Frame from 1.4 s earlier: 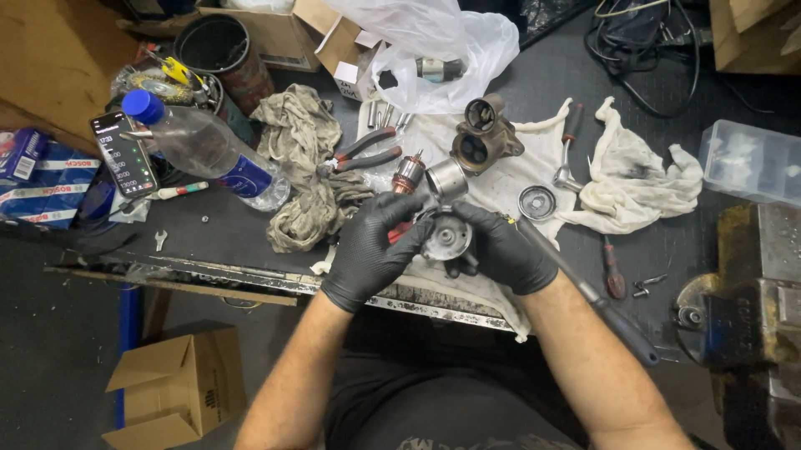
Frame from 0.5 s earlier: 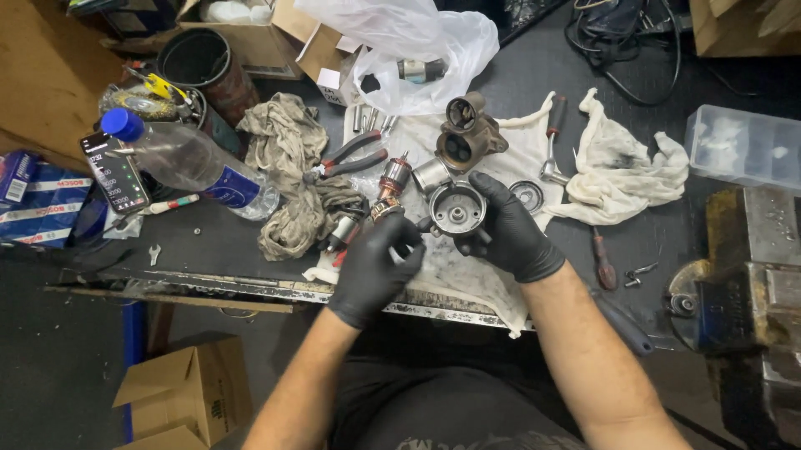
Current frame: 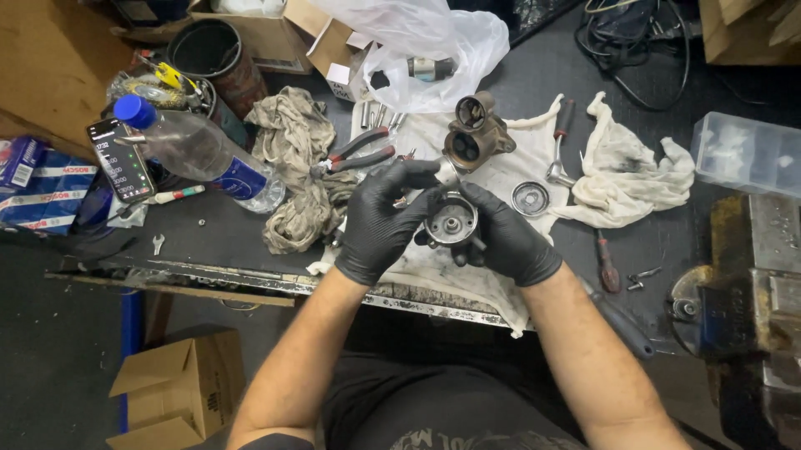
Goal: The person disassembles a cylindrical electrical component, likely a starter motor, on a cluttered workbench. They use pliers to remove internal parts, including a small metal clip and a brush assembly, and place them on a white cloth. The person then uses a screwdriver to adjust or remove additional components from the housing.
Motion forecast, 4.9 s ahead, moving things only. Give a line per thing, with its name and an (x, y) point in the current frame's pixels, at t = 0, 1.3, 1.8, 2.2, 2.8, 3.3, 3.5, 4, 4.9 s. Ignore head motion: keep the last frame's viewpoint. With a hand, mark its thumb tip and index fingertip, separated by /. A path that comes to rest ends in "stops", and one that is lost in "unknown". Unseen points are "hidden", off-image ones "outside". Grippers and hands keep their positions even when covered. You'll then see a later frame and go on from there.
round metal end cap: (451, 221) (464, 225) (463, 214) (463, 223) (447, 252) (432, 255) stops
brush holder with terminal lead: (390, 205) (390, 205) (390, 205) (390, 205) (390, 205) (392, 206) (395, 205) (441, 222) (458, 246)
black rubber grommet: hidden hidden hidden hidden hidden hidden hidden (414, 222) (434, 225)
left hand: (448, 190)/(438, 164) (452, 212)/(461, 194) (479, 243)/(461, 189) (479, 257)/(469, 193) (468, 281)/(453, 222) (400, 217)/(385, 184) (400, 219)/(393, 199) (432, 246)/(393, 196) (424, 237)/(416, 223)
right hand: (467, 189)/(442, 218) (457, 189)/(437, 212) (455, 171)/(440, 187) (452, 185)/(435, 205) (473, 168)/(470, 181) (469, 168)/(468, 176) (471, 166)/(468, 175) (428, 249)/(425, 189) (460, 231)/(433, 238)

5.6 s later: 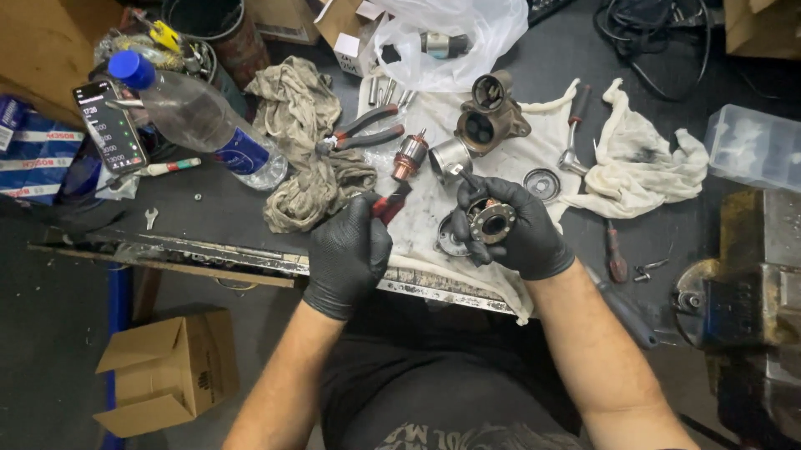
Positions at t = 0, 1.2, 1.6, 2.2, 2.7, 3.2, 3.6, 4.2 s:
brush holder with terminal lead: (491, 221) (462, 232) (460, 238) (454, 246) (459, 232) (463, 245) (464, 248) (462, 255)
red utility knife: (383, 210) hidden hidden hidden (393, 243) (317, 246) (328, 260) (342, 260)
left hand: (379, 218)/(385, 204) (446, 247)/(446, 231) (438, 262)/(434, 229) (440, 237)/(427, 236) (422, 228)/(421, 227) (425, 244)/(431, 226) (432, 250)/(423, 238) (436, 247)/(433, 241)
right hand: (490, 181)/(455, 199) (455, 228)/(452, 208) (455, 225)/(448, 212) (454, 235)/(423, 207) (433, 251)/(431, 229) (447, 231)/(442, 241) (452, 224)/(442, 239) (443, 236)/(437, 244)

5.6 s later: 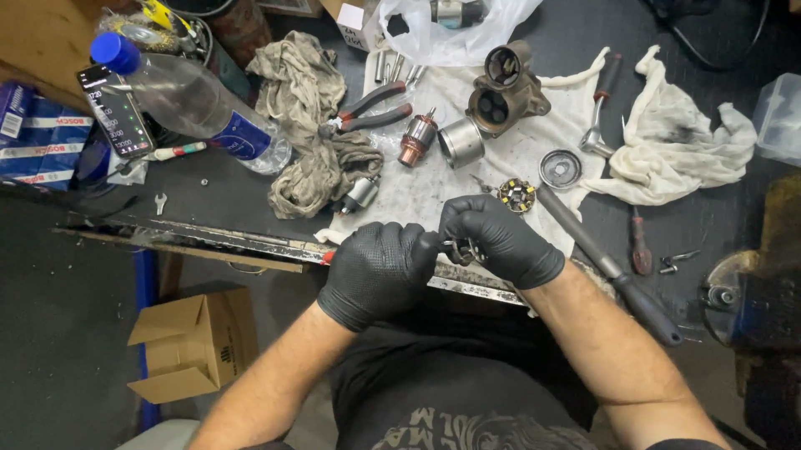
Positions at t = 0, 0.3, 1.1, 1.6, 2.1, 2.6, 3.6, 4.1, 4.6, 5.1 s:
brush holder with terminal lead: (467, 249) (470, 245) (468, 243) (472, 246) (479, 249) (478, 240) (480, 235) (500, 212) (423, 209) (444, 223)
red utility knife: (329, 256) hidden hidden hidden hidden hidden (337, 240) stops
left hand: (433, 244)/(423, 244) (433, 233)/(430, 233) (429, 227)/(428, 227) (433, 234)/(428, 235) (436, 239)/(434, 233) (432, 235)/(421, 223) (446, 222)/(443, 229) (404, 195)/(394, 169) (429, 218)/(416, 199) (452, 215)/(440, 209)
right hand: (448, 229)/(443, 235) (451, 220)/(443, 227) (446, 228)/(442, 224) (453, 219)/(450, 230) (451, 222)/(451, 230) (457, 215)/(450, 224) (471, 202)/(459, 181) (508, 179)/(490, 165) (476, 209)/(477, 181) (473, 209)/(479, 199)

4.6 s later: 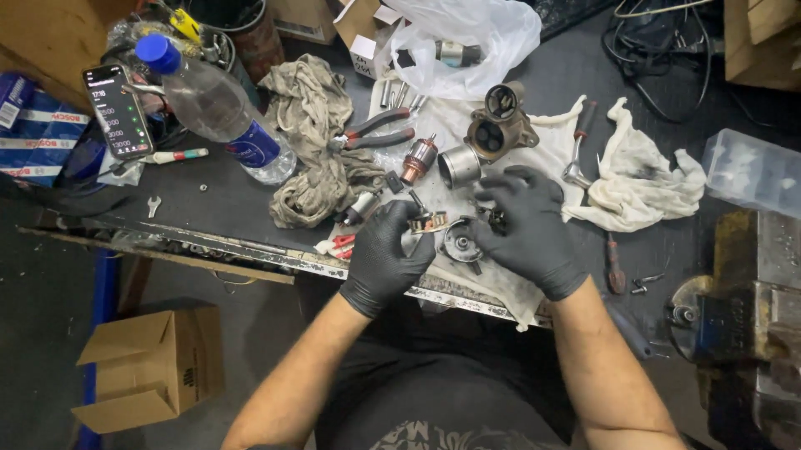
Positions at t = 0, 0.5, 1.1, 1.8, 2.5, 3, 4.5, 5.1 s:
round metal end cap: (462, 241) (462, 241) (462, 241) (462, 241) (469, 244) (484, 236) stops
brush holder with terminal lead: (428, 222) (447, 236) (452, 224) (445, 231) (438, 240) (432, 235) (476, 232) (461, 240)
left hand: (433, 231)/(422, 213) (454, 229)/(444, 223) (463, 221)/(463, 214) (461, 221)/(459, 206) (429, 201)/(446, 208) (420, 201)/(425, 196) (481, 246)/(477, 201) (470, 256)/(473, 197)
right hand: (476, 226)/(477, 200) (469, 227)/(475, 218) (475, 227)/(470, 218) (494, 208)/(486, 197) (458, 272)/(477, 217) (461, 264)/(498, 204) (461, 256)/(482, 203) (483, 256)/(501, 201)

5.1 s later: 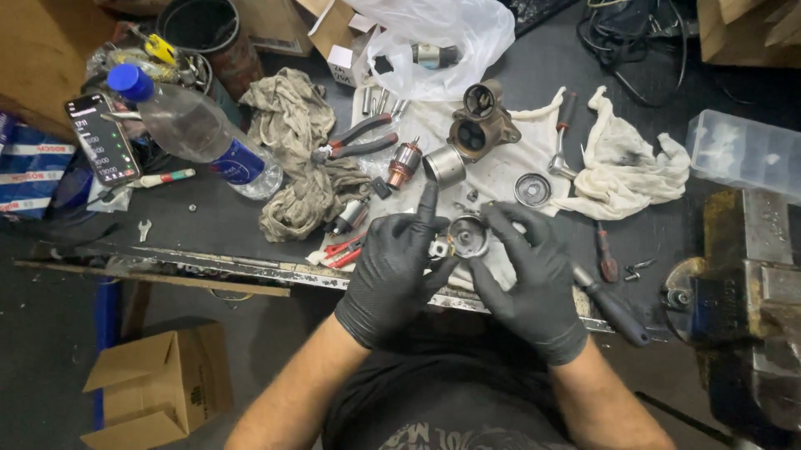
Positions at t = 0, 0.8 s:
brush holder with terminal lead: (444, 244) (452, 291)
left hand: (456, 259)/(452, 201) (484, 308)/(462, 257)
right hand: (468, 258)/(480, 203) (479, 287)/(481, 279)

